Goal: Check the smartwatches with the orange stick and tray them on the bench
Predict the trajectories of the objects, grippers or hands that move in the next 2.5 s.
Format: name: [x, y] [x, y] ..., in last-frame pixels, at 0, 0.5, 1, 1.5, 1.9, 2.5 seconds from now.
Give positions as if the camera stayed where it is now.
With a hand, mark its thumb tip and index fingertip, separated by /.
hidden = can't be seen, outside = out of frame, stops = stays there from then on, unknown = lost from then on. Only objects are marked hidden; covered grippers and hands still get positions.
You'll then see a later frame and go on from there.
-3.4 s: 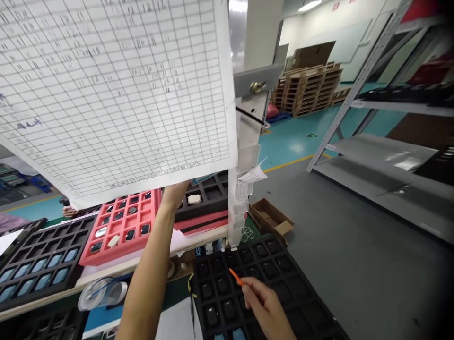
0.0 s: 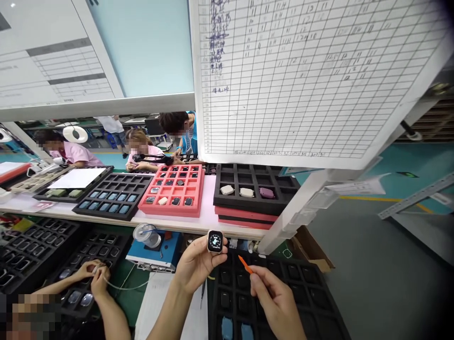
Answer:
orange stick: [246, 265] [256, 255] [245, 256] [241, 270] [233, 273] [231, 275]
cream smartwatch: [215, 242] [229, 238] [219, 243] [214, 248] [209, 250] [209, 253]
left hand: [210, 241]/[221, 234] [225, 240]/[230, 228] [214, 247]/[220, 231] [219, 259]/[214, 233] [219, 261]/[206, 236] [221, 266]/[207, 240]
right hand: [252, 274]/[244, 271] [262, 266]/[252, 259] [253, 266]/[245, 259] [249, 278]/[239, 270] [242, 282]/[231, 271] [242, 285]/[230, 275]

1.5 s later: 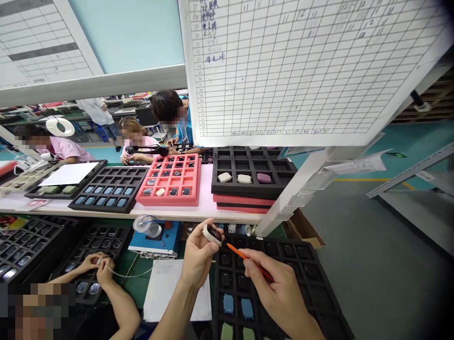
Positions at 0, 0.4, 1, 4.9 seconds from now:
orange stick: [240, 253] [232, 257] [231, 258] hidden
cream smartwatch: [213, 234] [208, 237] [208, 239] [286, 184]
left hand: [218, 244]/[212, 221] [218, 246]/[204, 224] [220, 251]/[206, 227] [116, 252]/[104, 256]
right hand: [248, 260]/[238, 253] [242, 264]/[231, 255] [242, 267]/[229, 259] unknown

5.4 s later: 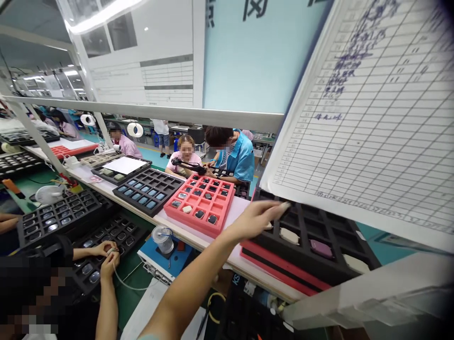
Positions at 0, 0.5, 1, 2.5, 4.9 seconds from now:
orange stick: hidden [219, 329] [209, 327] [194, 310] [275, 332]
cream smartwatch: hidden [184, 258] [174, 267] [183, 272] [271, 207]
purple smartwatch: hidden [303, 214] [303, 214] [303, 214] [265, 256]
left hand: [231, 229]/[238, 233] [180, 254]/[192, 254] [171, 274]/[185, 255] [186, 287]/[181, 257] [259, 248]/[264, 244]

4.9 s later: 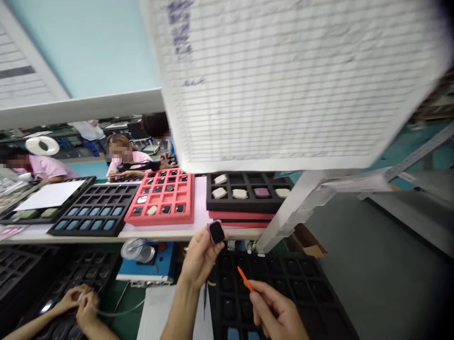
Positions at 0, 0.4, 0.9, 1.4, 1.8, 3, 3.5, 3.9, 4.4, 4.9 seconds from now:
orange stick: [245, 280] [218, 288] [208, 296] [232, 287] [249, 279] hidden hidden hidden [214, 293] [215, 300]
purple smartwatch: [216, 231] [177, 284] [178, 288] [202, 224] hidden hidden [236, 181] stops
cream smartwatch: [209, 163] [209, 163] hidden hidden hidden hidden hidden [198, 231] [189, 279] [192, 285]
left hand: [212, 225]/[218, 218] [174, 273]/[193, 261] [173, 275]/[189, 266] [201, 222]/[208, 213] [240, 178]/[244, 171] unknown
right hand: [251, 291]/[240, 287] [221, 304]/[215, 293] [216, 310]/[203, 297] [239, 301]/[226, 287] [257, 292]/[243, 280] unknown

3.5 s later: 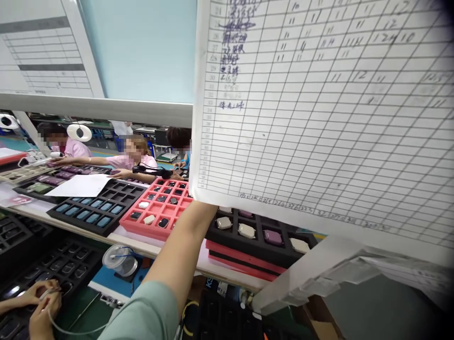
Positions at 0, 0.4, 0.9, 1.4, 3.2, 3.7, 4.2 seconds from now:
cream smartwatch: hidden [191, 261] [161, 327] [163, 339] hidden hidden [271, 220]

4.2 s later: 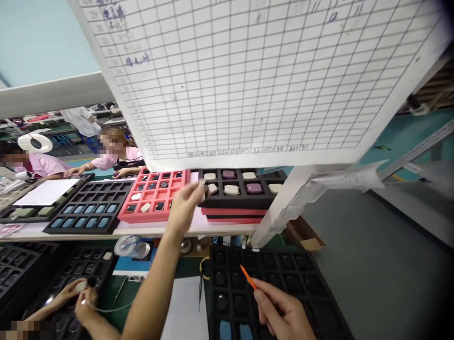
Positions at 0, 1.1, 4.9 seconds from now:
orange stick: [248, 278] [183, 304] hidden
cream smartwatch: [201, 192] [156, 296] hidden
left hand: [203, 193]/[206, 190] [150, 283]/[170, 281] unknown
right hand: [255, 290]/[244, 281] [185, 316]/[180, 301] unknown

